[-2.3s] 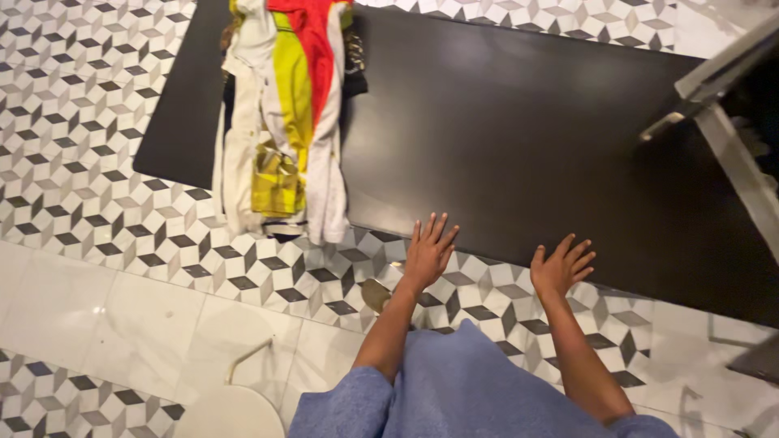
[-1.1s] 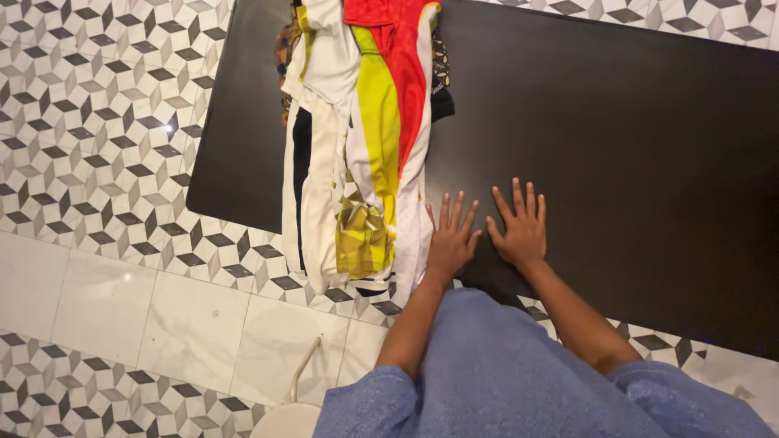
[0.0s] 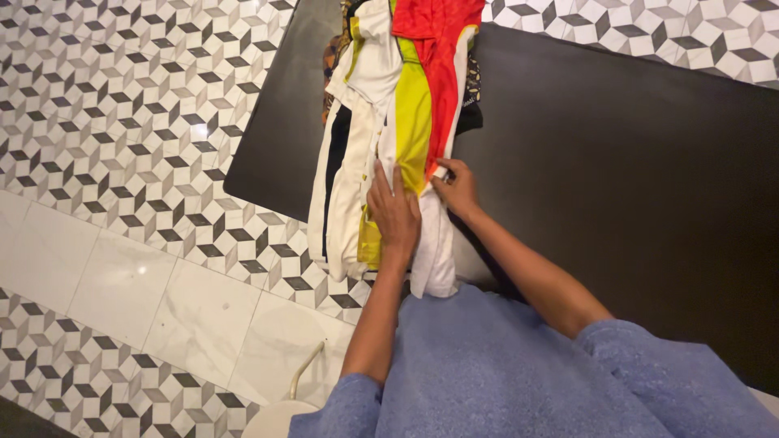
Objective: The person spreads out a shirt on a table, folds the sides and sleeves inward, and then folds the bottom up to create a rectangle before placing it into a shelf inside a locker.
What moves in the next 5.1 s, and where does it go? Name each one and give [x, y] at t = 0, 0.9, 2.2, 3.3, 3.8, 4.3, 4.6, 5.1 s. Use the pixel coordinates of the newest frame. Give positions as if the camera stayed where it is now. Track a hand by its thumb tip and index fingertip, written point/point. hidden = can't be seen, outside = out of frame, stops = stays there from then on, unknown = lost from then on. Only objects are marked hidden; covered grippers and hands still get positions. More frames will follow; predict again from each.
white, red and lime-green Garudaku jersey: [426, 136] [525, 197] [636, 227] [635, 206] [680, 201] [631, 229] [645, 243] [763, 272]
left hand: [414, 195]/[394, 165] [457, 225]/[444, 200] [512, 241]/[505, 225] [545, 183]/[534, 174] [433, 125]/[425, 116] [512, 256]/[488, 234] [469, 232]/[463, 227] [496, 221]/[492, 195]
right hand: [433, 178]/[438, 163] [566, 240]/[572, 229] [643, 254]/[651, 243] [657, 212]/[670, 210] outside [612, 290]/[654, 280] [674, 270]/[679, 264] [763, 294]/outside

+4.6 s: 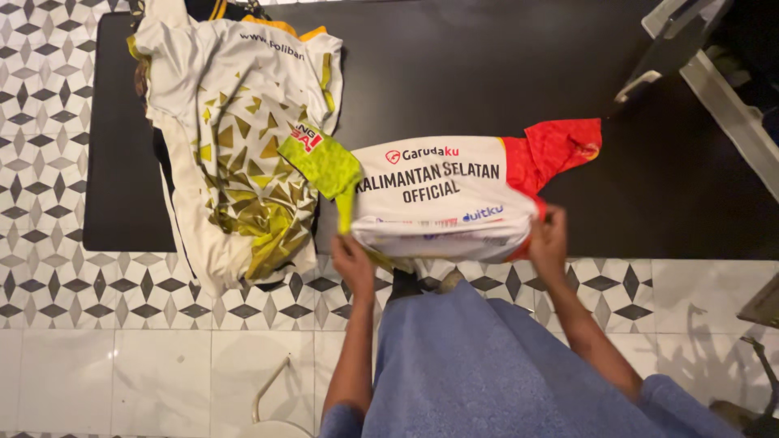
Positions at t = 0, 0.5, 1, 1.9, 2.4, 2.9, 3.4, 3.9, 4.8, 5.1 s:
white, red and lime-green Garudaku jersey: [438, 209] [455, 214] [460, 247] [488, 213] [482, 176] [527, 36] [479, 128] [480, 122] [478, 137] [478, 137]
left hand: [349, 235]/[346, 231] [340, 222]/[338, 198] [359, 243]/[366, 246] [312, 247]/[316, 243] [289, 97]/[319, 82] outside [385, 208]/[366, 189] [374, 215]/[365, 202] [432, 217]/[413, 188] [430, 181]/[413, 154]
right hand: [533, 216]/[537, 209] [580, 219]/[598, 175] [541, 303]/[553, 301] [680, 239]/[677, 191] [700, 117]/[698, 89] unknown

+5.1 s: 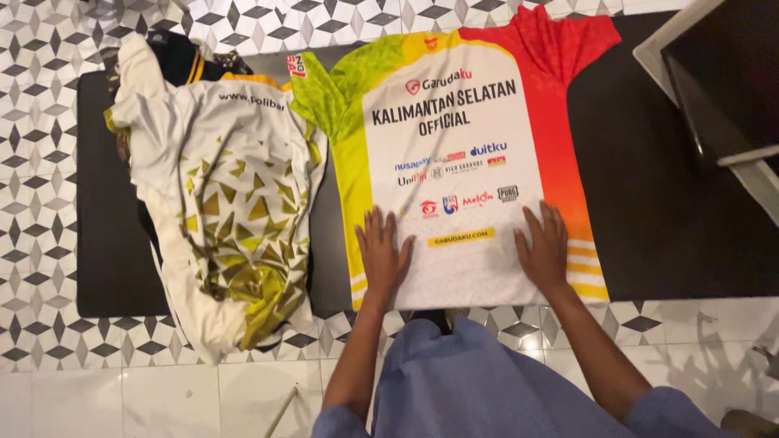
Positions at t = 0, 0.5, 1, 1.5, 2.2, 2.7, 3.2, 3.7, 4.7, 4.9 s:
left hand: [411, 238]/[389, 213] [385, 122]/[367, 96] [383, 104]/[360, 84] [384, 88]/[365, 60] [405, 246]/[381, 221] [416, 280]/[390, 263] [419, 285]/[388, 270] [425, 287]/[394, 269] [448, 230]/[428, 202] [461, 195]/[444, 166]
right hand: [516, 233]/[527, 209] [502, 106]/[507, 77] [502, 90]/[526, 62] [495, 81]/[520, 48] [528, 215]/[550, 181] [549, 245]/[567, 213] [561, 265]/[571, 233] [555, 265]/[572, 235] [527, 227]/[536, 198] [536, 182]/[544, 161]

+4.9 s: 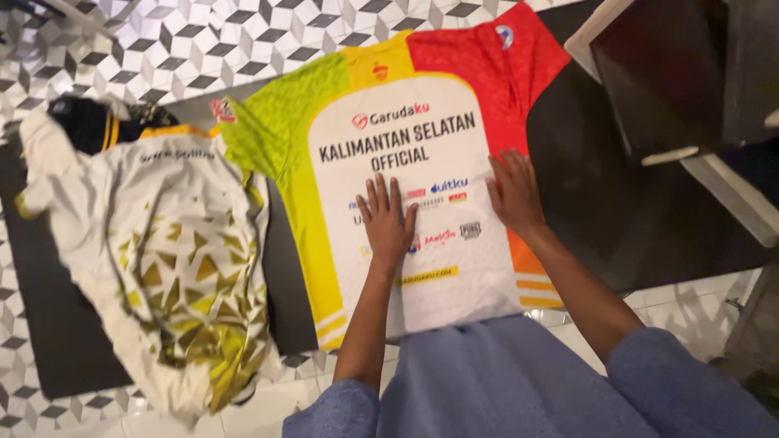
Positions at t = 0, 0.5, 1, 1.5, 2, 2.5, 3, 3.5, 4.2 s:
white, red and lime-green Garudaku jersey: [409, 195] [409, 195] [391, 190] [391, 180] [389, 175] stops
left hand: [415, 206]/[392, 179] [437, 134]/[420, 105] [433, 131]/[417, 102] [433, 133]/[417, 104] [467, 104]/[453, 72] [469, 81]/[460, 47] [482, 87]/[458, 45] [472, 89]/[459, 49] [457, 97]/[447, 74]
right hand: [489, 180]/[494, 157] [516, 74]/[529, 60] [529, 73]/[553, 60] [555, 50]/[560, 34] [547, 48]/[549, 20] [548, 55]/[542, 10] [535, 55]/[529, 7] [469, 75]/[458, 31] [449, 89]/[437, 55]

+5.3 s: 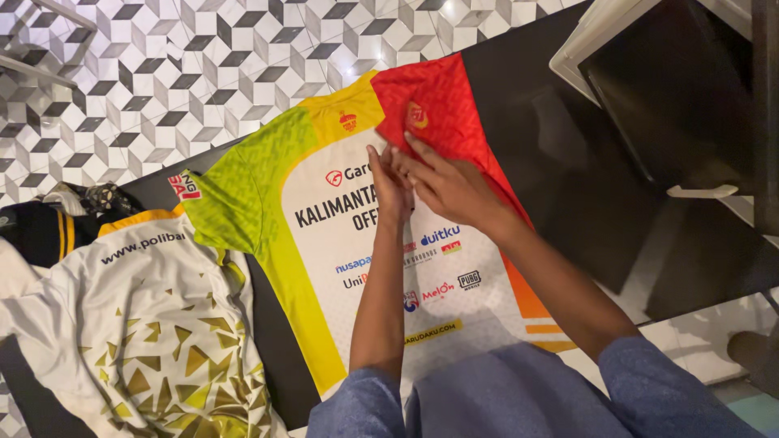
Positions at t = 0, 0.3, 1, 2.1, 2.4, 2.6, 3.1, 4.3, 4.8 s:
left hand: [371, 147]/[394, 133] [409, 153]/[405, 140] [415, 166]/[410, 154] [415, 176]/[386, 151] [413, 182]/[379, 158] [412, 185]/[378, 157] [430, 184]/[383, 151] [431, 224]/[393, 195] [434, 372]/[395, 351]
right hand: [420, 182]/[400, 151] [456, 183]/[441, 155] [447, 179]/[426, 146] [438, 162]/[431, 142] [411, 169]/[399, 131] [413, 166]/[405, 125] [431, 120]/[438, 76] [478, 237]/[487, 197] [531, 328]/[536, 291]

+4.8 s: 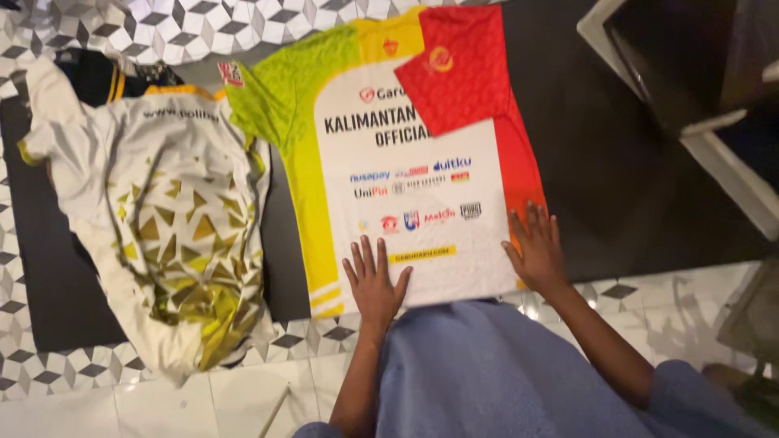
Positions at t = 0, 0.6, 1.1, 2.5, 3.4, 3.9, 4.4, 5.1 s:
white, red and lime-green Garudaku jersey: [409, 173] [407, 172] [410, 173] [408, 183] [393, 172] [393, 170] [399, 171] [378, 169]
left hand: [409, 266]/[378, 237] [407, 295]/[373, 269] [418, 303]/[383, 279] [359, 299]/[337, 272] [288, 173]/[262, 155] [249, 147]/[227, 143] [229, 159]/[230, 159] [267, 138]/[256, 124]
right hand: [504, 243]/[515, 208] [545, 258]/[562, 242] [566, 259]/[575, 249] [410, 273]/[411, 240] [311, 169]/[308, 139] [304, 161]/[301, 129] stops

